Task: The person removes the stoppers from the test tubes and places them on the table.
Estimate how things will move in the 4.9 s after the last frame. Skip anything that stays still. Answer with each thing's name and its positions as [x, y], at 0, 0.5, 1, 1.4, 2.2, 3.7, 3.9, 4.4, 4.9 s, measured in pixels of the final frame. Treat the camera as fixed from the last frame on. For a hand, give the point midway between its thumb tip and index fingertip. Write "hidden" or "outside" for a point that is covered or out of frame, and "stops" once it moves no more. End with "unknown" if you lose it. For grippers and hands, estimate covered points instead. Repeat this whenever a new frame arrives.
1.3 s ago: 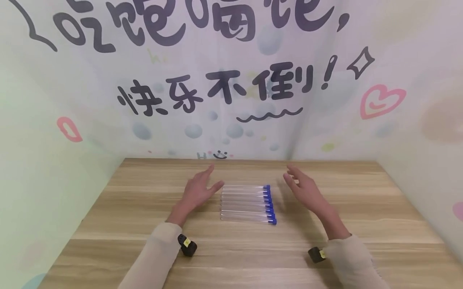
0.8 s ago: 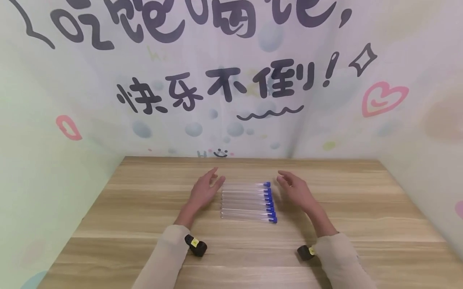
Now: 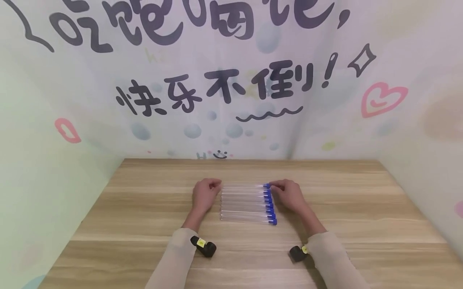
clear test tube: [245, 185] [244, 181] [245, 176] [244, 179] [246, 180] [240, 177] stops
blue stopper: [268, 185] [267, 181] [268, 175] [267, 179] [271, 178] stops
right hand: [270, 185] [269, 180] [267, 175] [266, 178] [268, 178] [272, 176] stops

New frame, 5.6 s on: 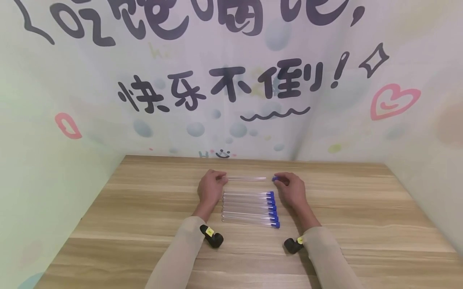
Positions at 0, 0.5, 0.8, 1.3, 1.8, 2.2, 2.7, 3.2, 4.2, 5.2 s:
clear test tube: [246, 193] [246, 193] [246, 193] [246, 193] [246, 193] [246, 193] [246, 194] [246, 193] [246, 184] [248, 184]
blue stopper: [271, 194] [271, 194] [271, 194] [271, 194] [271, 194] [271, 194] [270, 194] [270, 194] [271, 183] [272, 184]
left hand: [226, 175] [225, 176] [223, 175] [221, 181] [221, 189] [222, 190] [223, 191] [224, 190] [224, 182] [228, 182]
right hand: [275, 178] [275, 177] [278, 175] [280, 182] [274, 190] [274, 190] [274, 192] [273, 191] [270, 183] [271, 183]

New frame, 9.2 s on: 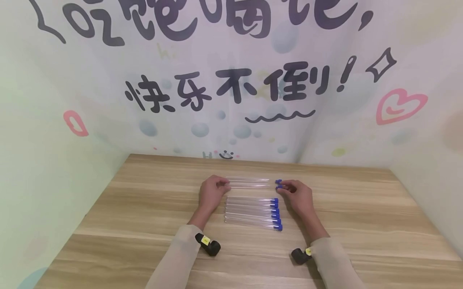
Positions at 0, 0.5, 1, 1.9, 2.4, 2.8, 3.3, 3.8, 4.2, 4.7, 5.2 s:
left hand: [229, 184] [229, 184] [229, 184] [227, 181] [226, 184] [226, 189] [227, 195] stops
right hand: [279, 187] [279, 186] [280, 184] [282, 182] [283, 185] [279, 191] [279, 198] stops

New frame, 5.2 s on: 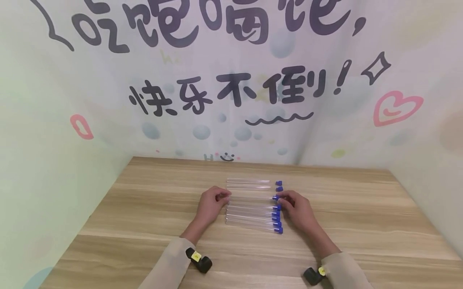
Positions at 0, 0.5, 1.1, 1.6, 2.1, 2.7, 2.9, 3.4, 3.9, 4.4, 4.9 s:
blue stopper: [276, 197] [278, 191] [276, 191] [278, 190] [279, 190] [276, 191] [276, 191] [282, 189] [283, 190] [279, 194] [278, 194]
right hand: [278, 198] [279, 190] [275, 190] [277, 191] [278, 191] [276, 191] [276, 191] [281, 189] [281, 191] stops

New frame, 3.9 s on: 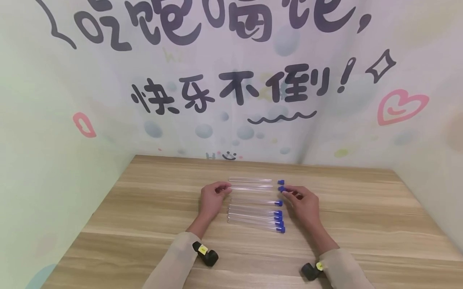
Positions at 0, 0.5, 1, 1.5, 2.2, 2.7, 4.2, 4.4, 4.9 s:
left hand: [231, 187] [233, 190] [233, 191] [234, 190] [233, 189] [230, 190] [232, 198] stops
right hand: [283, 190] [282, 192] [282, 192] [282, 190] [286, 187] [286, 190] [280, 203] [281, 202] [281, 198]

